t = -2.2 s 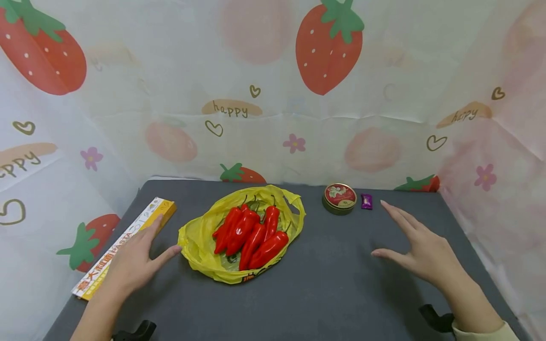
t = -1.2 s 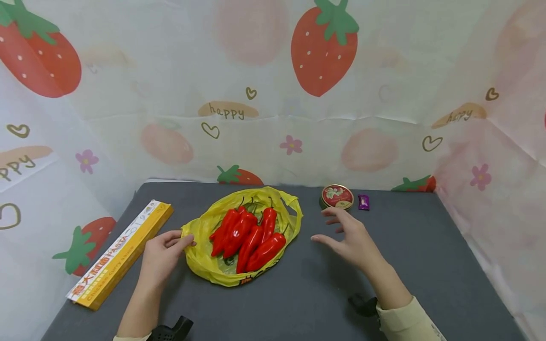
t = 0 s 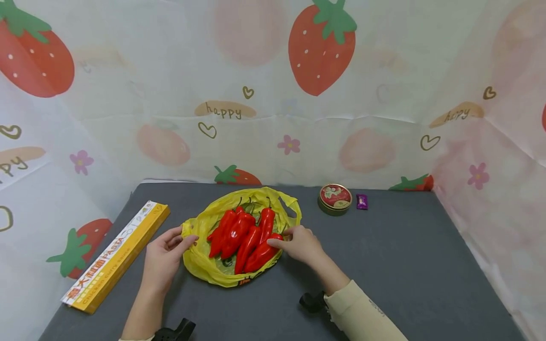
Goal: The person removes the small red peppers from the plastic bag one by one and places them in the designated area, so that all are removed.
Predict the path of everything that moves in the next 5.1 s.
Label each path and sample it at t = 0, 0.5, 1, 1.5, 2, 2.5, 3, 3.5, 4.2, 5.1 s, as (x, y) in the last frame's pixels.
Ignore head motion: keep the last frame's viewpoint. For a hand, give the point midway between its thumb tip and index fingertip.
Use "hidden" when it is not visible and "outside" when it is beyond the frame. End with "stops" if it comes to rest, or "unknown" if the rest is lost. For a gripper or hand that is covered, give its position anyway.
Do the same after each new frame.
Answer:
small red pepper: (263, 254) (261, 253) (270, 244) (302, 244) (333, 245) (371, 248) (402, 249) (420, 255) (420, 261) (419, 260)
right hand: (272, 238) (266, 234) (270, 219) (295, 215) (325, 216) (362, 217) (388, 221) (404, 228) (400, 233) (399, 223)

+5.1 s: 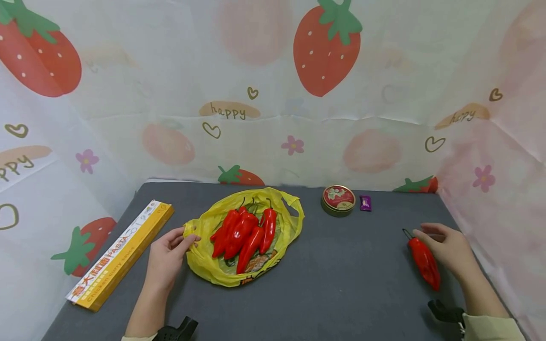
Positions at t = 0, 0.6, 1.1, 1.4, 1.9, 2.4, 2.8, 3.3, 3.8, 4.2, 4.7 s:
right hand: (403, 225) (381, 215) (354, 210) (340, 211) (313, 210) (288, 214) (269, 216) (256, 221) (254, 226) (254, 225) (264, 222)

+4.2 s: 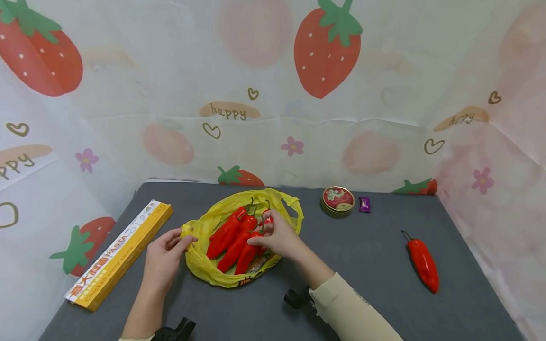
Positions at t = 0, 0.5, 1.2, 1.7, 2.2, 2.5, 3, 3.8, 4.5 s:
small red pepper: (248, 253) (258, 248) (293, 245) (329, 248) (364, 254) (385, 255) (400, 263) (407, 265) (406, 261)
right hand: (253, 226) (263, 223) (292, 228) (323, 224) (353, 224) (371, 226) (386, 234) (385, 236) (383, 219)

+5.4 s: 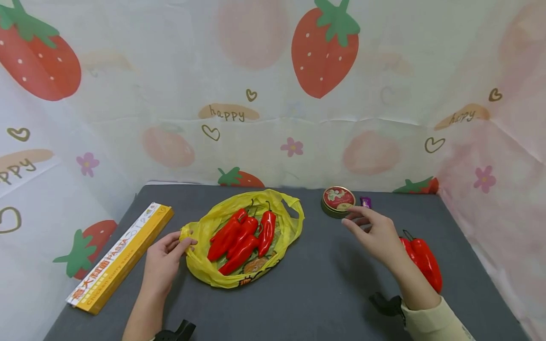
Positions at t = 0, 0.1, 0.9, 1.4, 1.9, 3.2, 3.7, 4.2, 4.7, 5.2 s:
small red pepper: (240, 256) (240, 256) (240, 256) (240, 256) (240, 256) (259, 236) (285, 227) (322, 233) (347, 240) (363, 255)
right hand: (335, 213) (330, 212) (277, 217) (253, 227) (249, 237) (268, 209) (294, 202) (312, 201) (335, 213) (352, 227)

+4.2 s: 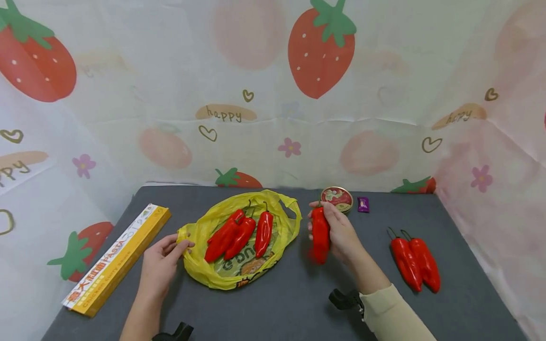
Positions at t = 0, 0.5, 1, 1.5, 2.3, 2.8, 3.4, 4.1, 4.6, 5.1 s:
small red pepper: (320, 234) (345, 241) (360, 255) (378, 257) (395, 265) stops
right hand: (310, 202) (332, 213) (350, 228) (364, 229) (370, 236) (368, 237) (361, 226) (324, 212) (299, 203) (272, 207)

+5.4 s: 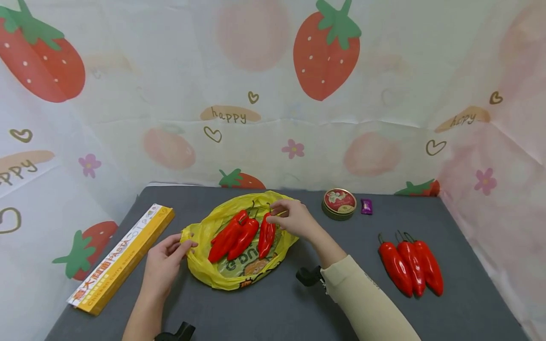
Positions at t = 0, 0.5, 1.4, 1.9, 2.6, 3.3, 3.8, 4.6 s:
small red pepper: (267, 235) (267, 235) (267, 237) (273, 241) (295, 250) (335, 252) (359, 250) (374, 265)
right hand: (265, 211) (264, 211) (259, 217) (263, 219) (285, 224) (323, 225) (346, 224) (356, 239)

